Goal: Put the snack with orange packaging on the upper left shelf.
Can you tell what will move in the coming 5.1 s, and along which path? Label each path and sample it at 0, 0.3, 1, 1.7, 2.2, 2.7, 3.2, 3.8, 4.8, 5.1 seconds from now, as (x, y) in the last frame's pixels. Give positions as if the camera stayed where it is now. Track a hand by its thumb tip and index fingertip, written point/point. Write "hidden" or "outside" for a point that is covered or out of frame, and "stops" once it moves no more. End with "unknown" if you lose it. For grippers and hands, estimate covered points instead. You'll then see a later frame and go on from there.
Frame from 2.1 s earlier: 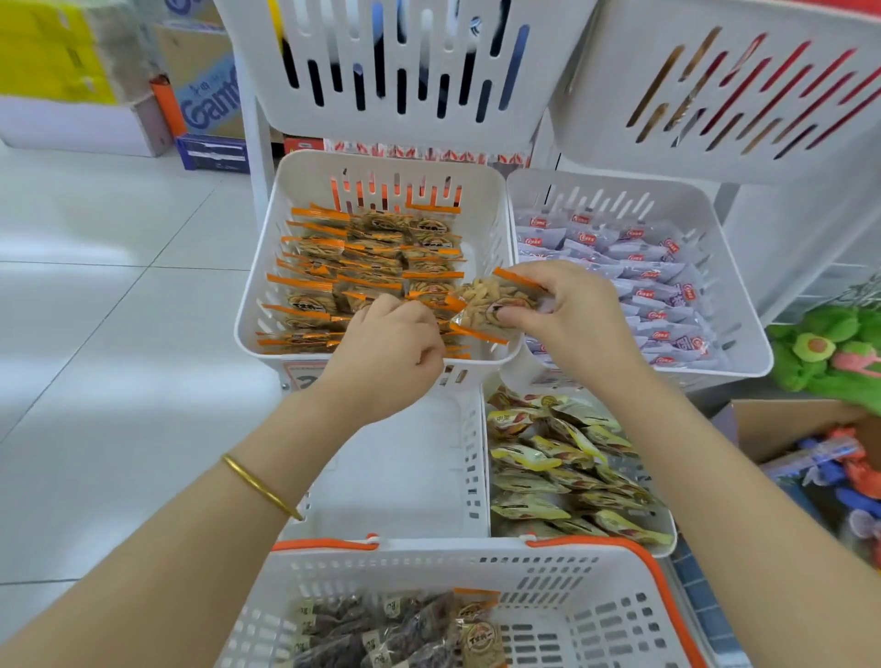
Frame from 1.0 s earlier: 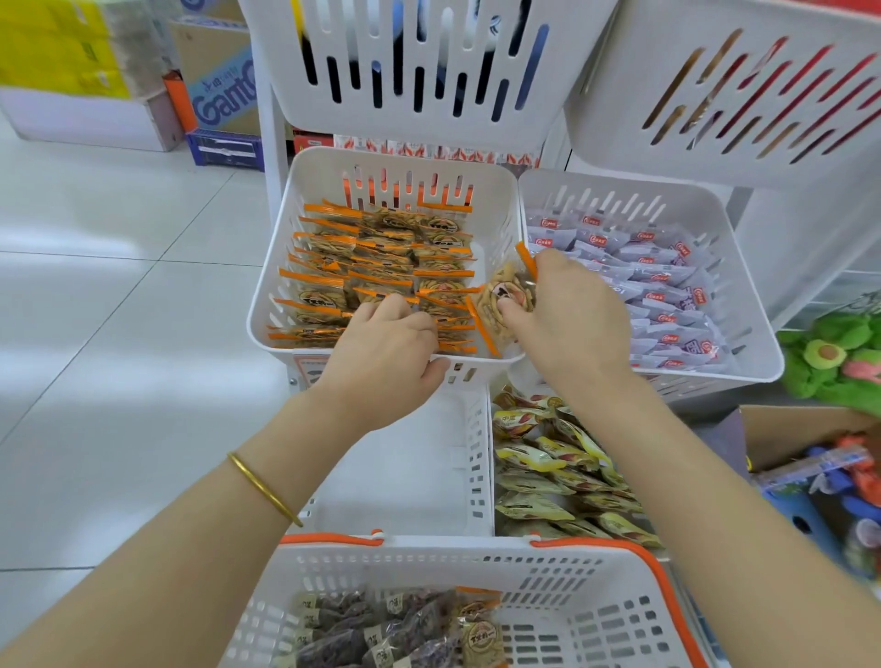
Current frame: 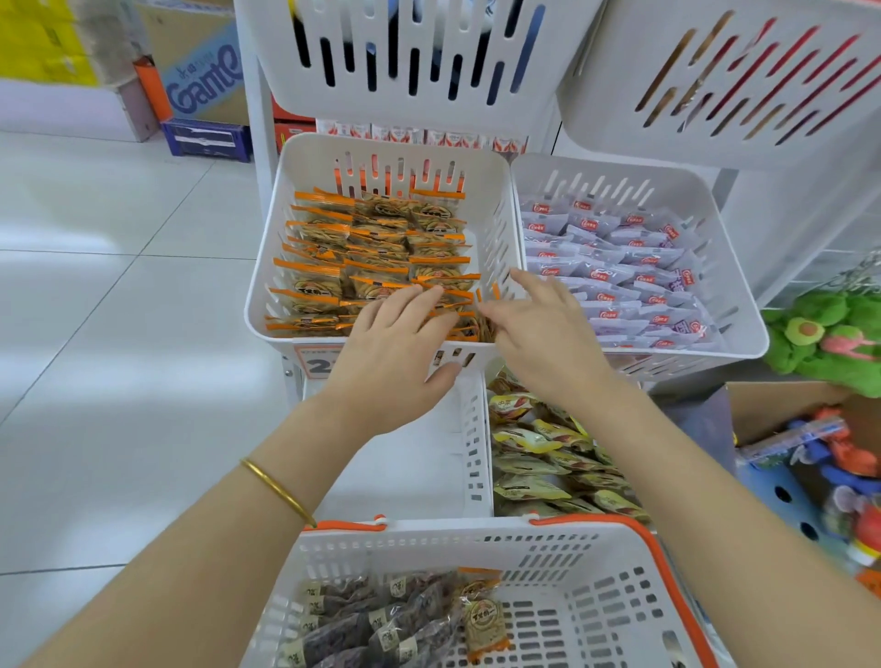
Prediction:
orange-edged snack packet: (483, 627) (483, 627) (483, 626) (551, 566) (638, 566) (576, 544) (511, 226) (476, 239) hidden hidden
orange-edged snack packet: (475, 587) (475, 587) (477, 585) (532, 643) (524, 548) (536, 524) (499, 228) hidden hidden hidden
left hand: (458, 359)/(449, 323) (460, 363)/(451, 323) (440, 553)/(444, 525) (503, 583)/(484, 525) (523, 530)/(496, 549) (556, 547)/(552, 489) (460, 294)/(464, 256) (457, 300)/(447, 267) (455, 301)/(434, 256) (456, 301)/(434, 257)
right hand: (507, 317)/(477, 297) (519, 320)/(491, 281) (478, 615)/(499, 588) (533, 600)/(529, 577) (622, 512)/(611, 475) (576, 476)/(586, 426) (521, 202)/(537, 199) (513, 212)/(519, 189) (491, 244)/(508, 215) (481, 249)/(486, 223)

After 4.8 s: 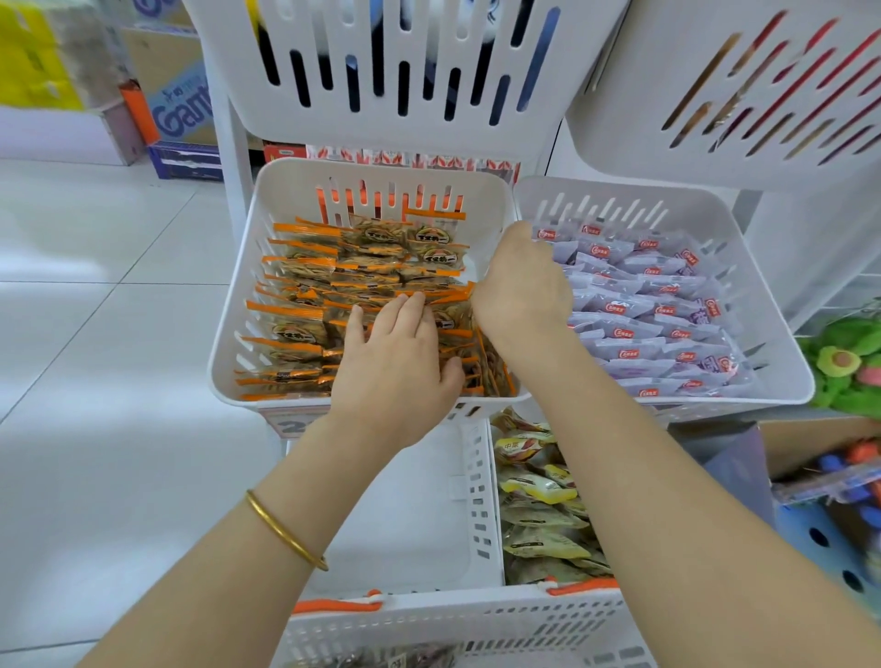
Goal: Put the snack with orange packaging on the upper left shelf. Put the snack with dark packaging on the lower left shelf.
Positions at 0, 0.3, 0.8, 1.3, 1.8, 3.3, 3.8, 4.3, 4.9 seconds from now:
left hand: (456, 346)/(430, 293) (457, 346)/(431, 293) (449, 344)/(437, 298) (439, 345)/(427, 304) (416, 500)/(408, 419) outside outside outside outside
right hand: (495, 277)/(512, 245) (484, 284)/(488, 254) (479, 319)/(476, 279) (455, 340)/(468, 287) (505, 493)/(498, 404) outside outside outside outside

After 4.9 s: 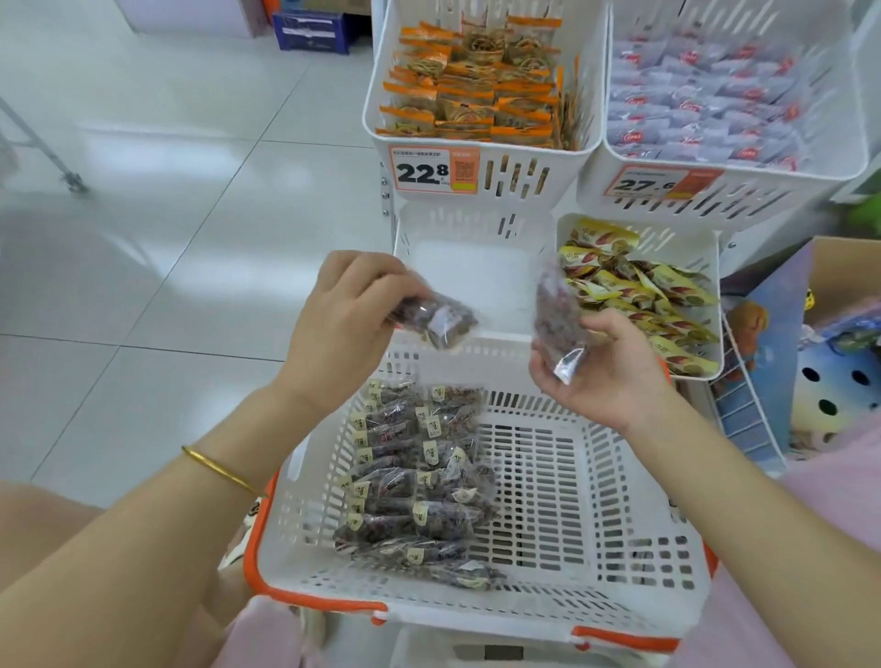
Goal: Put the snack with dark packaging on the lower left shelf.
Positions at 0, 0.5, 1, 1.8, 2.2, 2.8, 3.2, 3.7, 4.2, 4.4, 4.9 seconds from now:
clear packet of dark snacks: (434, 317) (450, 307) (442, 310) (453, 285) (433, 278) (431, 274) (438, 317) (461, 327) (428, 243) (428, 263) (422, 316)
clear packet of dark snacks: (559, 324) (531, 331) (542, 329) (548, 297) (517, 288) (495, 315) (488, 354) (447, 368) (424, 273) (429, 287) (424, 332)
left hand: (384, 295)/(413, 284) (419, 341)/(430, 244) (413, 313)/(403, 289) (461, 339)/(452, 310) (447, 340)/(434, 284) (446, 317)/(436, 292) (470, 336)/(446, 309) (463, 375)/(437, 341) (405, 300)/(373, 265) (380, 320)/(365, 276) (367, 350)/(362, 295)
right hand: (565, 329)/(543, 306) (548, 317)/(518, 308) (561, 302)/(522, 299) (579, 279)/(556, 274) (543, 300)/(544, 288) (521, 312)/(531, 305) (488, 309)/(496, 290) (473, 347)/(468, 294) (447, 264)/(447, 239) (446, 277)/(444, 261) (440, 322)/(436, 308)

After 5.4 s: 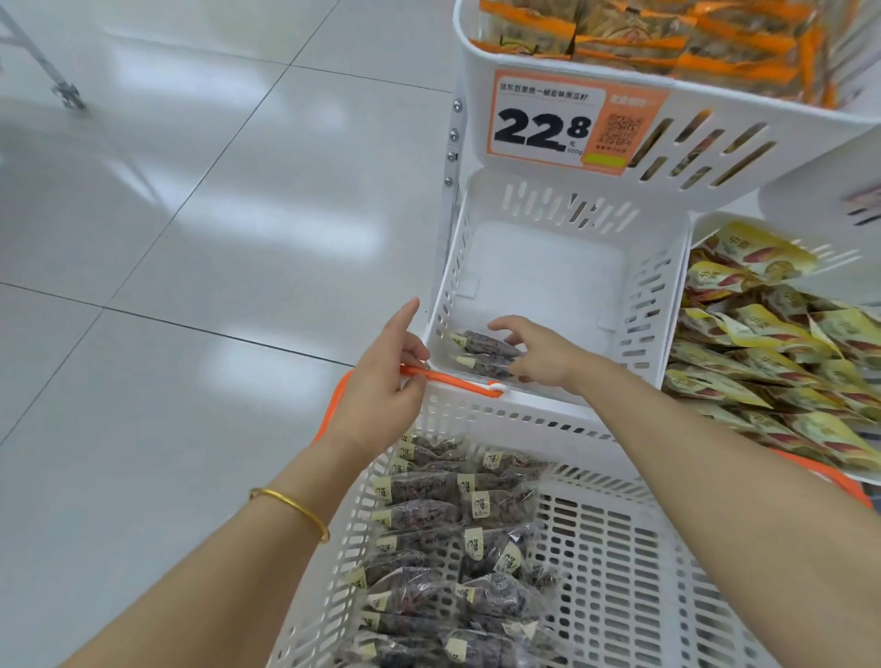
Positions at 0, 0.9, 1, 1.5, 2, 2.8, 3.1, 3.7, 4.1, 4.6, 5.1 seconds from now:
clear packet of dark snacks: (485, 343) (488, 328) (490, 323) (480, 340) stops
clear packet of dark snacks: (486, 366) (488, 351) (490, 348) (484, 363) (495, 366) stops
clear packet of dark snacks: (434, 449) (434, 449) (434, 449) (434, 449) (434, 449) (433, 468) (498, 522) (472, 465) (521, 463) (527, 419) (499, 277)
clear packet of dark snacks: (512, 464) (512, 464) (512, 464) (512, 464) (512, 464) (484, 496) (558, 526) (714, 586) (681, 576) (569, 464) (499, 294)
left hand: (413, 372)/(419, 301) (400, 375)/(420, 312) (401, 375)/(420, 310) (397, 375)/(421, 310) (386, 468)/(410, 406) (399, 491)/(428, 441) (528, 527)/(509, 448) (455, 461)/(460, 433) (531, 437)/(544, 450) (575, 479)/(530, 377) (456, 363)/(428, 302)
right hand: (512, 367)/(489, 329) (523, 341)/(510, 326) (525, 335)/(513, 322) (516, 356)/(504, 331) (534, 500)/(503, 474) (510, 490)/(499, 483) (562, 471)/(559, 468) (721, 533)/(691, 463) (695, 475)/(697, 462) (611, 487)/(579, 362) (524, 289)/(510, 258)

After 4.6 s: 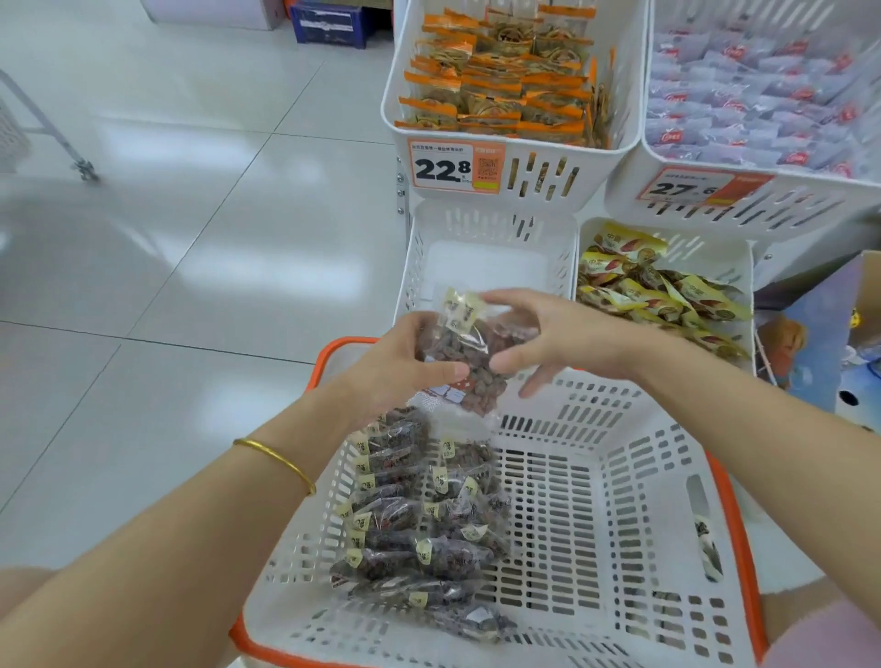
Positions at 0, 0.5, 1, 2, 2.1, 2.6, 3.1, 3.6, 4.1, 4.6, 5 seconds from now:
clear packet of dark snacks: (447, 344) (443, 276) (431, 301) stops
clear packet of dark snacks: (471, 364) (443, 286) (434, 315) stops
clear packet of dark snacks: hidden (395, 393) (395, 393) (418, 415) (421, 414) (467, 414) (480, 377) (468, 374) (428, 334) (459, 354) (442, 338)
clear packet of dark snacks: (467, 455) (467, 455) (467, 455) (457, 453) (458, 454) (494, 428) (521, 380) (543, 348) (553, 350) (533, 359) (499, 364)
left hand: (472, 368)/(448, 320) (411, 335)/(389, 295) (409, 337)/(392, 298) (420, 420)/(428, 392) (424, 420)/(434, 393) (484, 422)/(453, 352) (509, 395)/(492, 353) (481, 372)/(472, 343) (424, 337)/(418, 318) (435, 352)/(473, 333) (489, 376)/(481, 338)
right hand: (486, 362)/(472, 302) (460, 281)/(448, 260) (434, 325)/(439, 292) (461, 474)/(463, 465) (466, 477)/(467, 476) (507, 418)/(510, 425) (554, 350)/(574, 339) (576, 315)/(566, 310) (602, 302)/(591, 303) (573, 307)/(564, 307) (534, 315)/(534, 285)

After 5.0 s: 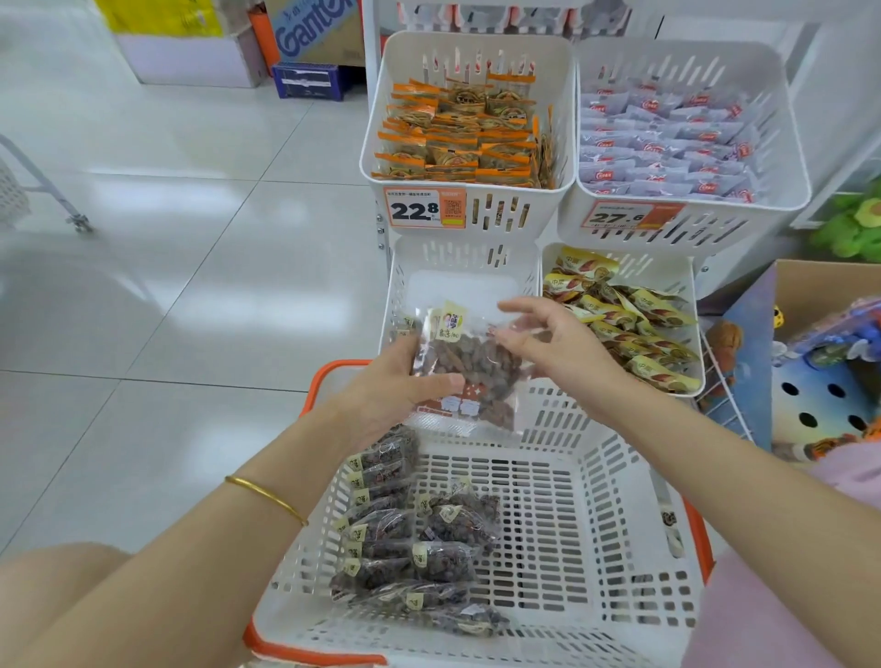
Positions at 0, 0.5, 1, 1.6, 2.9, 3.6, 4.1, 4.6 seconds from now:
clear packet of dark snacks: (420, 351) (419, 301) (446, 267) (419, 301) (426, 307) (426, 307) hidden hidden
clear packet of dark snacks: (471, 372) (447, 313) (445, 282) (421, 315) (423, 318) hidden hidden hidden
clear packet of dark snacks: (390, 443) (390, 443) (390, 443) (390, 443) (402, 450) (445, 359) (444, 355) (433, 355)
clear packet of dark snacks: (460, 519) (460, 519) (460, 519) (460, 519) (464, 493) (495, 389) (524, 344) (505, 357)
left hand: (462, 382)/(455, 351) (437, 324)/(428, 289) (393, 327)/(381, 295) (395, 343)/(387, 310) (404, 432)/(414, 404) (433, 335)/(445, 338) (418, 324)/(430, 328) (431, 312)/(455, 328)
right hand: (496, 328)/(496, 304) (463, 319)/(454, 288) (462, 284)/(458, 260) (436, 322)/(432, 306) (471, 501)/(478, 472) (506, 359)/(529, 348) (541, 316)/(543, 312) (520, 329)/(519, 321)

